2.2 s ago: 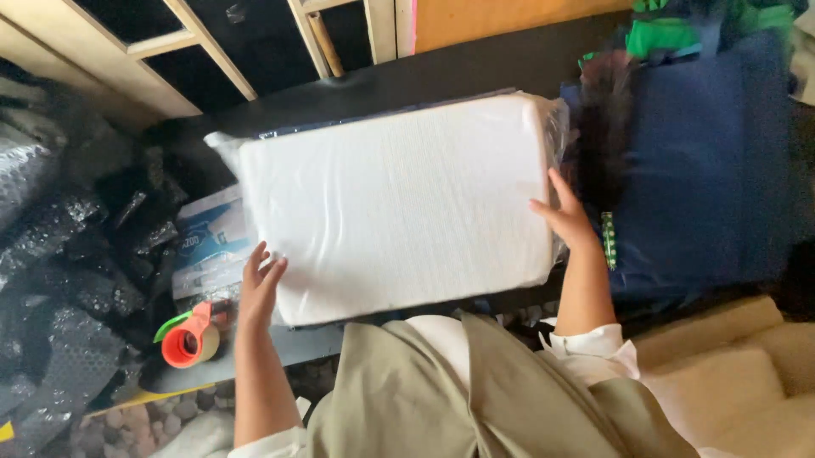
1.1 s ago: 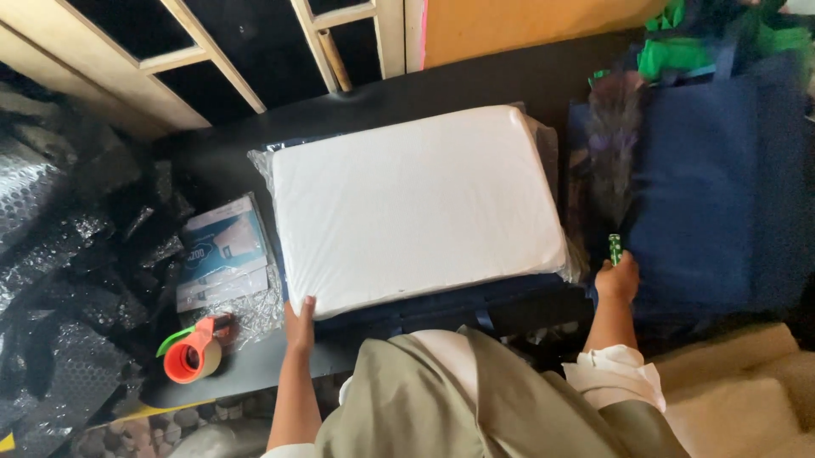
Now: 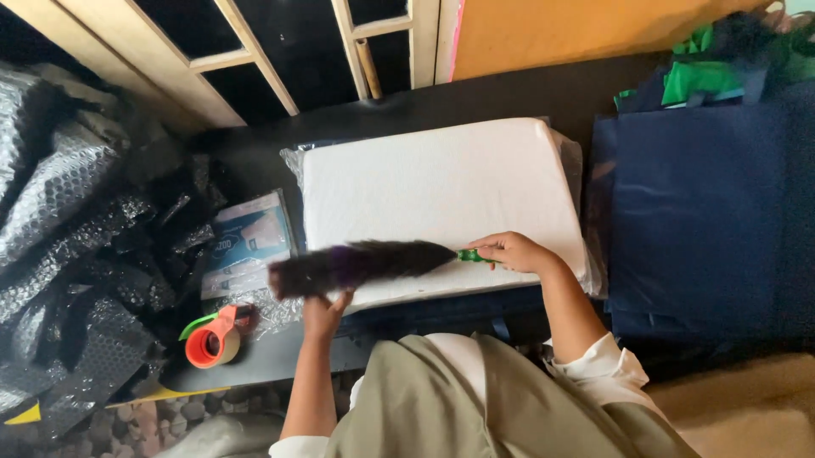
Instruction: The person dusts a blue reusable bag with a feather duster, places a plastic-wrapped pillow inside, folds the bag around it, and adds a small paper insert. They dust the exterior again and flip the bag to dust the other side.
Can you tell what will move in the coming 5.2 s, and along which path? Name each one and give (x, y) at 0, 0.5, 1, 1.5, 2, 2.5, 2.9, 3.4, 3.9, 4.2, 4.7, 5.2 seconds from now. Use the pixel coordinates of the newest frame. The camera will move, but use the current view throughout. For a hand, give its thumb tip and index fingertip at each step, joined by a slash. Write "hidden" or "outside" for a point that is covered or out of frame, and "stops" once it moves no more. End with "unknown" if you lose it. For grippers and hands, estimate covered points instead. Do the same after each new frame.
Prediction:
feather duster with green handle: (376, 263) (369, 239) (402, 200) (502, 161) (522, 176) (517, 172) (502, 240) (502, 213) (529, 178) (528, 199) (660, 166) (664, 175)
left hand: (353, 286)/(343, 300) (354, 286)/(307, 262) (370, 262)/(338, 235) (374, 260)/(354, 234) (374, 262)/(353, 235) (374, 262)/(353, 235) (374, 261)/(353, 234) (374, 260)/(353, 234) (375, 260)/(352, 234) (373, 261)/(352, 235) (312, 267)/(287, 260) (281, 280)/(287, 275)
right hand: (479, 250)/(466, 246) (475, 245)/(464, 241) (512, 240)/(501, 232) (562, 233)/(558, 221) (570, 238)/(568, 226) (577, 243)/(575, 232) (608, 291)/(601, 284) (600, 291)/(593, 279) (604, 267)/(601, 255) (605, 268)/(605, 258) (610, 264)/(629, 252) (613, 245)/(603, 243)

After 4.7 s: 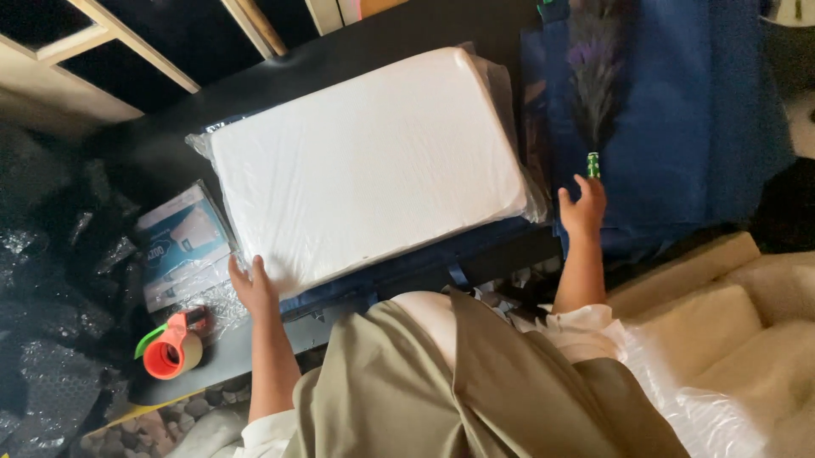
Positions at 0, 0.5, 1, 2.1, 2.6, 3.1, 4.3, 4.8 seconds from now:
white plastic-wrapped pillow: (365, 169) (378, 176) (343, 167) (403, 140) (557, 178) (614, 210) (564, 254) (481, 231)
blue bag with clear window: (407, 262) (407, 262) (407, 262) (407, 262) (331, 173) (294, 138) (303, 144) (300, 146)
left hand: (258, 257)/(230, 254) (220, 280)/(230, 272) (231, 290)/(230, 278) (374, 299)/(372, 261) (396, 264)/(404, 228) (336, 174)/(336, 164) (357, 141)/(361, 115) (374, 128)/(384, 94)
right hand: (560, 188)/(576, 173) (554, 172)/(546, 171) (496, 163)/(520, 123) (457, 188)/(468, 188) (637, 260)/(644, 251) (671, 309)/(661, 298) (657, 348)/(638, 324) (560, 288)/(553, 268)

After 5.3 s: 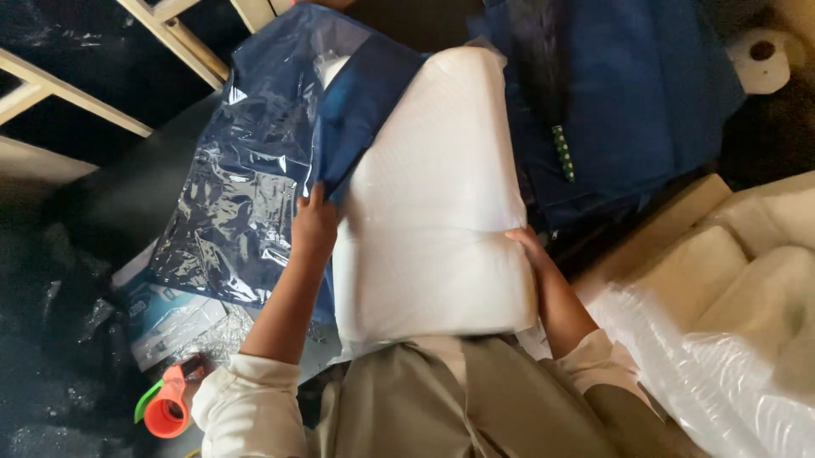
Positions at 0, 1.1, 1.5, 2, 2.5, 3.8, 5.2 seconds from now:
white plastic-wrapped pillow: (430, 204) (416, 179) (402, 166) (389, 159) (373, 162) (315, 195) (331, 246)
blue bag with clear window: (274, 165) (277, 169) (278, 165) (279, 161) (280, 164) (259, 172) (296, 199)
left hand: (327, 215)/(329, 209) (328, 294)/(329, 295) (311, 289)/(307, 279) (325, 281)/(322, 290) (313, 294)/(307, 289) (276, 320)/(266, 322) (239, 356)/(242, 356)
right hand: (505, 233)/(510, 221) (378, 316)/(343, 291) (362, 285)/(334, 277) (313, 256)/(300, 239) (337, 281)/(322, 248) (365, 298)/(370, 292) (465, 169)/(458, 163)

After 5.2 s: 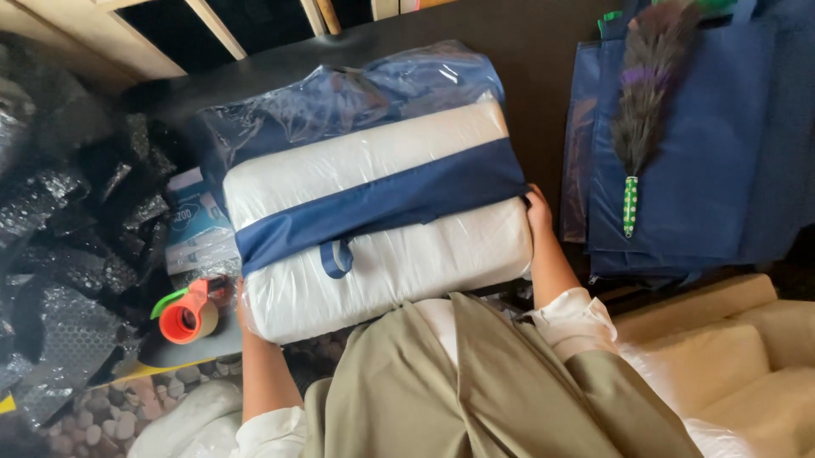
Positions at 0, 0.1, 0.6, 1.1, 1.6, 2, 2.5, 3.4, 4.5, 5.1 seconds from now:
white plastic-wrapped pillow: (378, 219) (383, 222) (395, 235) (388, 220) (408, 166) (408, 158) (408, 161) (415, 167) stops
blue bag with clear window: (363, 163) (370, 167) (389, 208) (388, 217) (407, 178) (408, 170) (410, 173) (416, 181) stops
orange tape dispenser: (187, 313) (187, 313) (187, 313) (187, 313) (187, 313) (187, 313) (187, 313) (187, 313) (182, 315) (174, 331)
left hand: (262, 292)/(264, 292) (267, 296)/(270, 296) (270, 331)/(278, 331) (298, 357)/(275, 337) (312, 268)/(294, 267) (296, 282)/(293, 286) (299, 292)/(289, 287) (294, 300)/(284, 289) (203, 310)/(184, 298) (193, 350)/(177, 339)
right hand: (528, 189)/(523, 181) (533, 200)/(527, 190) (551, 251)/(544, 262) (527, 286)/(546, 267) (538, 225)/(546, 230) (526, 230)/(551, 208) (545, 225)/(564, 239) (506, 268)/(515, 267) (412, 259)/(424, 221) (413, 258)/(425, 219)

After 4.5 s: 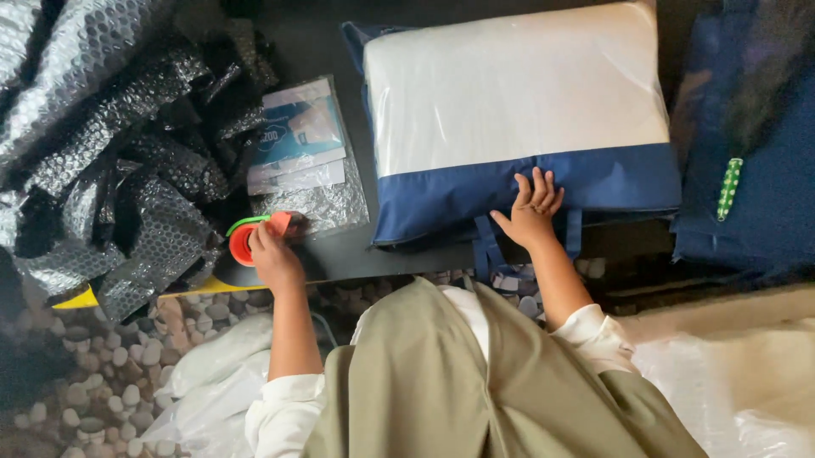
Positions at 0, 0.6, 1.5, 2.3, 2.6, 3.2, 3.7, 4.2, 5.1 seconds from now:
blue bag with clear window: (520, 130) (520, 130) (520, 130) (520, 130) (520, 130) (520, 130) (503, 138) (490, 138) (563, 133)
orange tape dispenser: (259, 237) (251, 251) stops
blue and white paper insert: hidden hidden hidden (301, 155) (306, 176) (362, 233) (603, 184) (657, 291) (511, 211)
left hand: (275, 237)/(261, 220) (265, 274)/(254, 259) (319, 203)/(312, 201) (309, 178)/(311, 176) (333, 203)/(325, 193) (383, 246)/(384, 233) (510, 247)/(520, 234) (469, 251)/(489, 241) (608, 281)/(625, 282)
right hand: (493, 214)/(517, 174) (494, 213)/(517, 173) (491, 213)/(515, 173) (489, 215)/(512, 175) (489, 215)/(512, 175) (479, 235)/(491, 189) (627, 203)/(635, 187) (672, 289)/(674, 281) (549, 211)/(558, 198)

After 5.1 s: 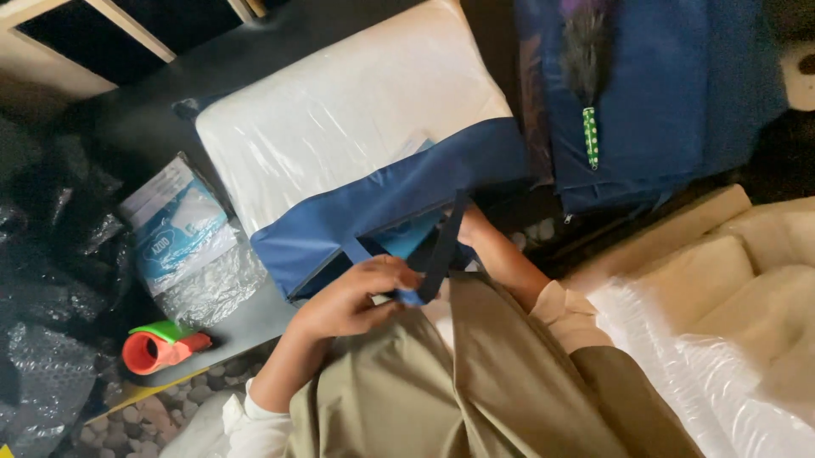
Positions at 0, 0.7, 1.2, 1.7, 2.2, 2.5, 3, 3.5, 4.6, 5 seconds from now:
feather duster with green handle: (585, 61) (585, 61) (585, 61) (585, 61) (585, 61) (585, 61) (585, 61) (585, 61) (334, 134) (322, 99)
blue bag with clear window: (364, 155) (365, 150) (369, 150) (383, 143) (384, 150) (385, 155) (374, 150) (371, 153) (366, 158) (369, 160)
blue and white paper insert: (410, 216) (373, 150) (359, 122) (355, 136) stops
left hand: (408, 300)/(420, 296) (405, 314)/(412, 299) (316, 280)/(318, 254) (291, 287)/(291, 290) (288, 289)/(289, 296) (278, 292)/(279, 297) (262, 288)/(266, 290) (256, 295)/(256, 295) (303, 243)/(231, 244) (308, 246)/(234, 242)
right hand: (439, 208)/(445, 192) (393, 198)/(397, 180) (399, 198)/(391, 178) (337, 284)/(343, 284) (290, 304)/(308, 302) (307, 290)/(302, 287) (410, 243)/(418, 243) (551, 180)/(558, 182) (468, 170)/(456, 138) (411, 144)/(400, 122)

